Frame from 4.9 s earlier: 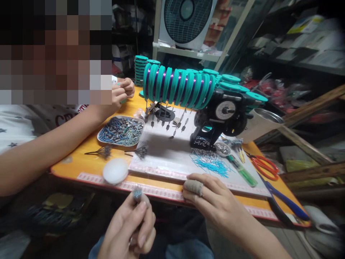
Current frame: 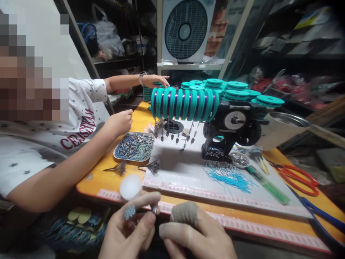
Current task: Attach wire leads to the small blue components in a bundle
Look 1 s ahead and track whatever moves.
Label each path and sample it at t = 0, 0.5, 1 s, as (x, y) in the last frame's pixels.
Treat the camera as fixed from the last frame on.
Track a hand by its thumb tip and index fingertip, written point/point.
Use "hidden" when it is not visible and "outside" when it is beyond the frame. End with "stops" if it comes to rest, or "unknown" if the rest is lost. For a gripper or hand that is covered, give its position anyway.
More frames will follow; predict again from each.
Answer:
bundle of small blue components: (129, 213) (136, 215) (138, 215)
single small blue component: (154, 210) (154, 224) (157, 225)
left hand: (159, 209)/(153, 194) (153, 216)/(158, 222) (155, 218)/(161, 222)

